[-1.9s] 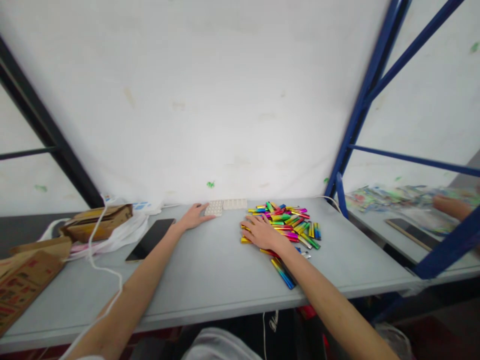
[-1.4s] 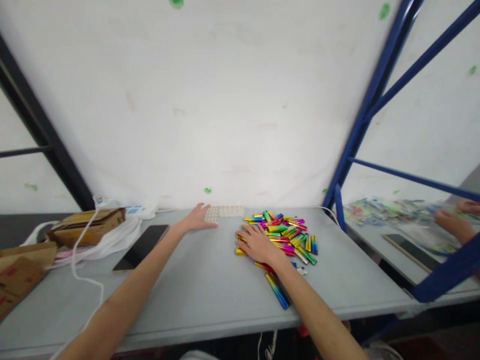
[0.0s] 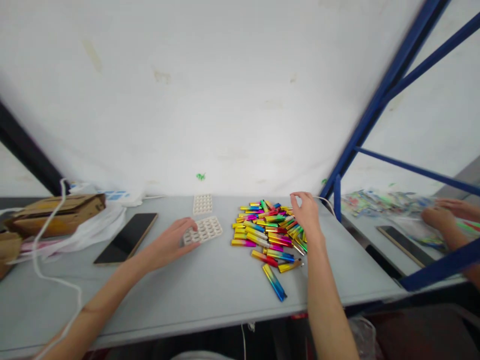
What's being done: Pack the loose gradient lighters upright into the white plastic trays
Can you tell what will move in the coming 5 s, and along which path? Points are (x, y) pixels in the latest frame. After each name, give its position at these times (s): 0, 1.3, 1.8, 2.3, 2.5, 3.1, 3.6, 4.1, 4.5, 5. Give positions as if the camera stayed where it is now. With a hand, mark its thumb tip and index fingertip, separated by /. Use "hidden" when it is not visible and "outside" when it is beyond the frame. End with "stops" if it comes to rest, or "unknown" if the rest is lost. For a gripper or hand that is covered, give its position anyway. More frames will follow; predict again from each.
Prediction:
white plastic tray: (203, 231) (201, 224) (205, 232) (206, 232) (211, 235) (229, 231) (231, 231) (229, 234) stops
green-gold gradient lighter: hidden hidden hidden hidden hidden (282, 206) (253, 206) (235, 210) (233, 210) (215, 219)
left hand: (198, 241)/(196, 233) (195, 236)/(194, 228) (198, 245)/(200, 220) (196, 245)/(193, 226) (200, 248)/(199, 229) (221, 245)/(220, 227) (224, 245)/(223, 226) (223, 248)/(222, 227) (222, 250)/(221, 228) (220, 250)/(217, 229)
right hand: (294, 196)/(291, 196) (295, 200)/(294, 198) (294, 195)/(288, 191) (275, 214)/(273, 212) (275, 221)/(273, 216) (276, 200)/(274, 202) (249, 193)/(246, 197) (233, 201)/(237, 215) (229, 198)/(228, 215) (214, 217)/(216, 212)

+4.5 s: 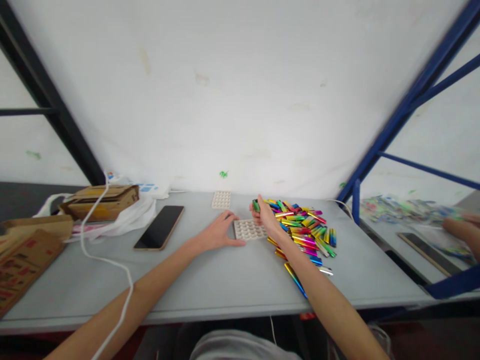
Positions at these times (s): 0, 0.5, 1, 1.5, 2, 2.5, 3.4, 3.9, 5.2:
green-gold gradient lighter: (256, 207) (238, 215) stops
blue-gold gradient lighter: (295, 280) (295, 280) (295, 280) (295, 280) (299, 275) (280, 222) (262, 211) (263, 212) (241, 217)
right hand: (254, 195)/(251, 211) (239, 212)/(239, 208) (235, 218)/(235, 214) (277, 185)/(275, 188) (304, 283)/(301, 280) (282, 212)/(279, 216) (255, 207)/(259, 217) (255, 208)/(261, 218) (239, 219)/(242, 222)

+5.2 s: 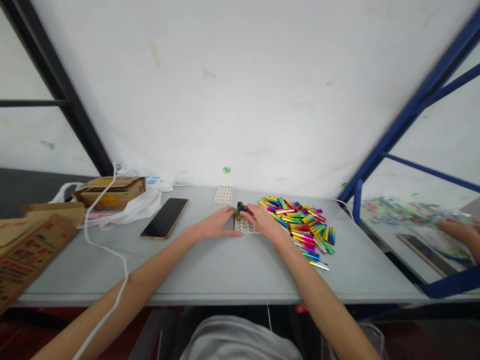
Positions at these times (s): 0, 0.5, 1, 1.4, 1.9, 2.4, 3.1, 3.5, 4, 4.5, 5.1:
blue-gold gradient lighter: hidden hidden hidden hidden hidden hidden (273, 204) (263, 207) (259, 206) (257, 205) (259, 211)
right hand: (240, 213)/(243, 217) (241, 215)/(241, 215) (243, 214)/(244, 216) (240, 213)/(243, 213) (240, 215)/(243, 217) (267, 207)/(268, 208) (267, 198)/(263, 204) (251, 204)/(253, 197) (255, 200)/(255, 209) (252, 200)/(249, 206) (250, 209)/(258, 219)

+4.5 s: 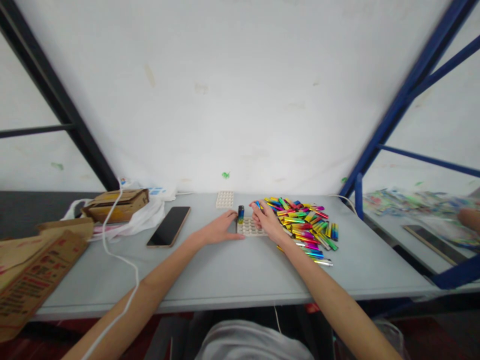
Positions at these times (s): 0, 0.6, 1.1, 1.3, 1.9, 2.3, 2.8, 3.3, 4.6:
blue-gold gradient lighter: (257, 207) (259, 213) (255, 211) (248, 214) (242, 217) stops
silver-gold gradient lighter: hidden hidden hidden hidden hidden hidden (281, 218) (270, 203) (257, 212)
right hand: (251, 203)/(250, 209) (251, 211)/(259, 221) (248, 208)/(250, 218) (245, 211)/(250, 220) (238, 221)/(244, 220) (261, 207)/(263, 211) (277, 222)/(275, 222) (271, 196)/(270, 198) (252, 212)/(259, 222)

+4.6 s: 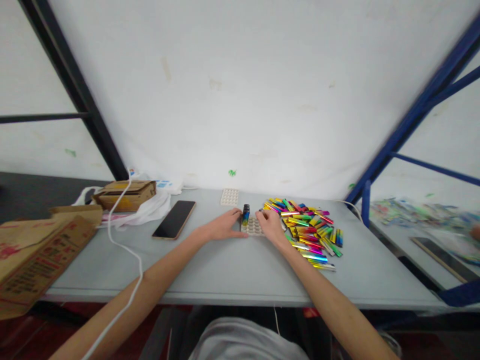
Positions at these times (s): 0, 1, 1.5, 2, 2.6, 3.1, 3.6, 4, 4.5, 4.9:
silver-gold gradient lighter: (262, 212) (262, 212) (257, 211) (247, 220) stops
silver-gold gradient lighter: hidden hidden hidden hidden hidden hidden (271, 203) (264, 209) stops
right hand: (256, 211)/(263, 222) (256, 212)/(262, 221) (253, 210)/(257, 218) (245, 221)/(249, 226) (273, 212)/(273, 212) unknown

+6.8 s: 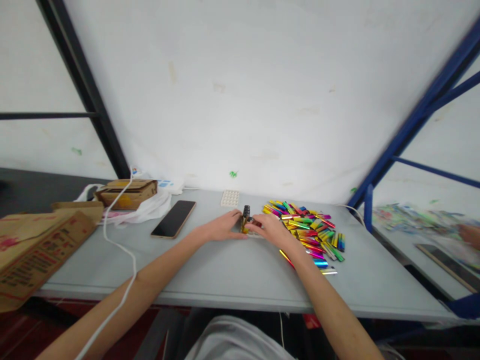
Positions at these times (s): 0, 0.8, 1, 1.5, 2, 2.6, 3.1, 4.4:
green-gold gradient lighter: hidden hidden hidden (288, 218) (278, 215) (262, 211) (263, 211) (253, 217)
right hand: (243, 227)/(250, 232) (245, 227)/(252, 232) (270, 213)/(272, 220) (290, 223)/(285, 221) unknown

